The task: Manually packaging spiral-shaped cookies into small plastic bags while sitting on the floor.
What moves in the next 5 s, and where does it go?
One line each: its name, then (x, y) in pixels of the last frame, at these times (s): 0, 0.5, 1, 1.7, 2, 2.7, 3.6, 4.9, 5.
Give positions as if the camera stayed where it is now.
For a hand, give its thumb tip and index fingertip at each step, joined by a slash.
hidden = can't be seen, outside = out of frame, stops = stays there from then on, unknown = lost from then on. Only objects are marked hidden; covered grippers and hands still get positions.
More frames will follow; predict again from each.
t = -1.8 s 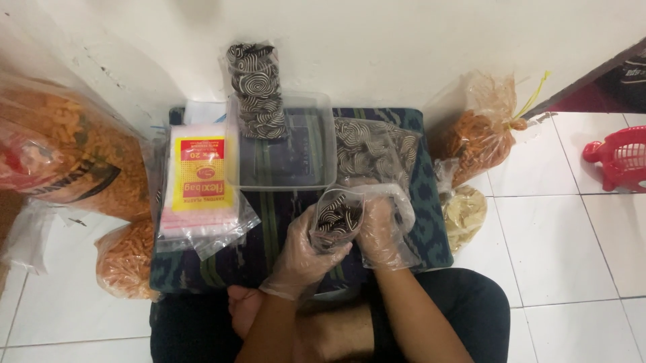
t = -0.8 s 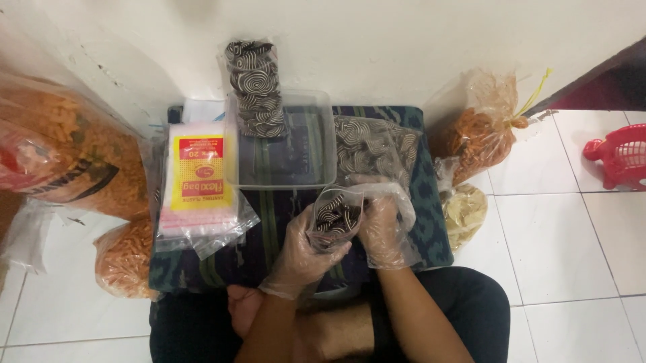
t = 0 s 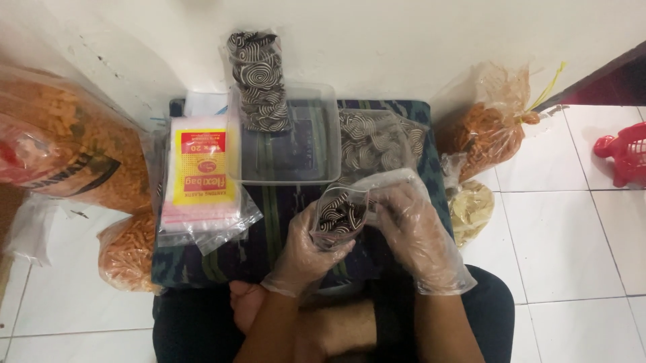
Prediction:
small clear bag of spiral cookies: (339, 218) (349, 226) (347, 232) (341, 230) (341, 228) (340, 223) stops
left hand: (357, 237)/(342, 209) (360, 250)/(348, 211) (362, 254)/(351, 213) (364, 246)/(340, 215) (365, 243)/(339, 214) (362, 238)/(336, 212) (360, 239)/(338, 215) (359, 237)/(338, 212) (358, 234)/(338, 211)
right hand: (371, 205)/(374, 203) (400, 230)/(397, 232) (387, 220)/(385, 217) (358, 191)/(359, 190) (351, 179)/(349, 183) (369, 175)/(369, 173) (374, 201)/(375, 196) (346, 195)/(349, 186) (345, 194)/(348, 185)

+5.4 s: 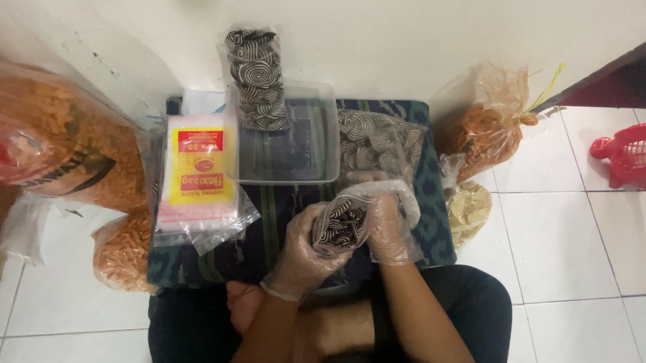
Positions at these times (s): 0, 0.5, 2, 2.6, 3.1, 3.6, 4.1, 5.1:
right hand: (340, 193)/(343, 185) (344, 195)/(346, 187) (338, 191)/(338, 185) (339, 190)/(339, 186) (344, 191)/(341, 180) (356, 187)/(345, 175) (360, 185)/(348, 179) (357, 192)/(344, 186)

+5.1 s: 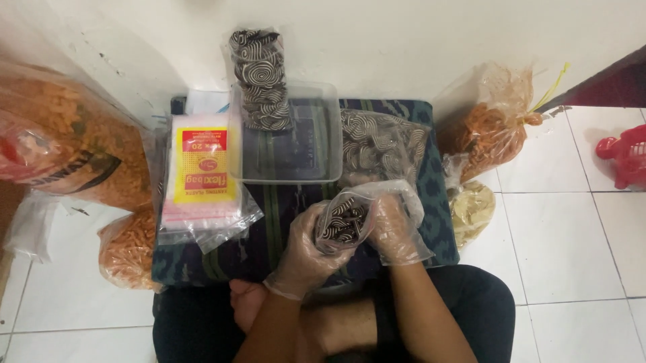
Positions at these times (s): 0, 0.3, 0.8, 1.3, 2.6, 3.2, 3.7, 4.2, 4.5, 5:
right hand: (360, 191)/(347, 184) (358, 191)/(345, 185) (355, 189)/(342, 183) (358, 190)/(344, 185) (353, 193)/(345, 184) (350, 196)/(346, 186) (336, 200)/(339, 187) stops

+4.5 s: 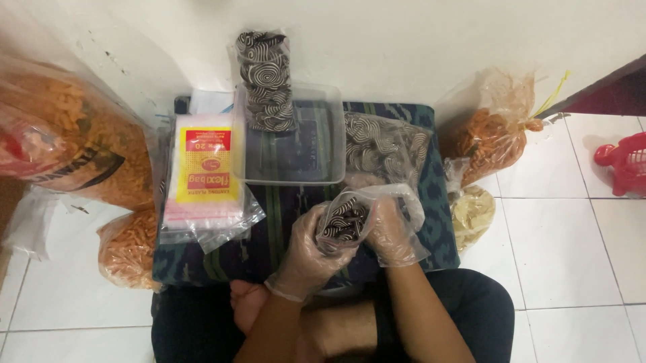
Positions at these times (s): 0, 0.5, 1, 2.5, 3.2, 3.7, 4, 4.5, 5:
right hand: (337, 200)/(340, 189) (340, 202)/(341, 191) (338, 199)/(340, 189) (343, 199)/(345, 191) (346, 201)/(347, 195) stops

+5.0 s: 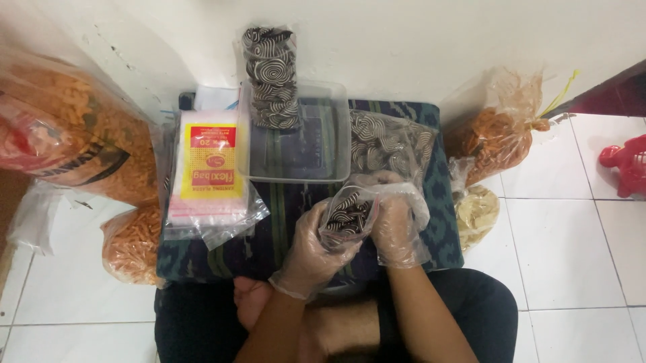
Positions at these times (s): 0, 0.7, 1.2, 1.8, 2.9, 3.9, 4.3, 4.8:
right hand: (353, 199)/(352, 193) (364, 203)/(364, 196) (360, 202)/(360, 195) (359, 202)/(360, 194) (359, 203)/(361, 194) (362, 205)/(366, 195) (355, 200)/(358, 189) (349, 199)/(354, 189)

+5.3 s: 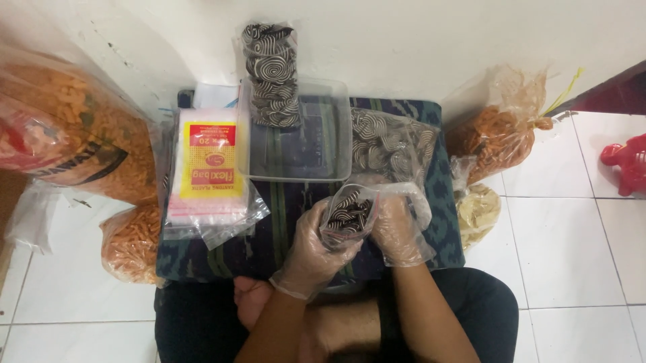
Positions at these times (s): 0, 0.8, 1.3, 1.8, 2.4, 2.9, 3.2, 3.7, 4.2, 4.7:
small clear bag of spiral cookies: (348, 215) (347, 215) (347, 215) (348, 217) (348, 216) (350, 217) (347, 216) (347, 219) (363, 243) (360, 240)
left hand: (368, 238)/(347, 210) (366, 239)/(345, 212) (367, 238)/(344, 211) (367, 238)/(344, 212) (368, 238)/(346, 211) (368, 239)/(345, 212) (365, 238)/(344, 209) (365, 242)/(345, 211) (370, 261)/(363, 221) (372, 258)/(364, 220)
right hand: (351, 201)/(357, 190) (350, 201)/(356, 190) (348, 201)/(356, 189) (347, 200)/(355, 189) (346, 199)/(354, 187) (356, 198)/(362, 190) (358, 206)/(362, 197) (385, 214)/(382, 204) (407, 267)/(407, 266) (398, 254)/(394, 248)

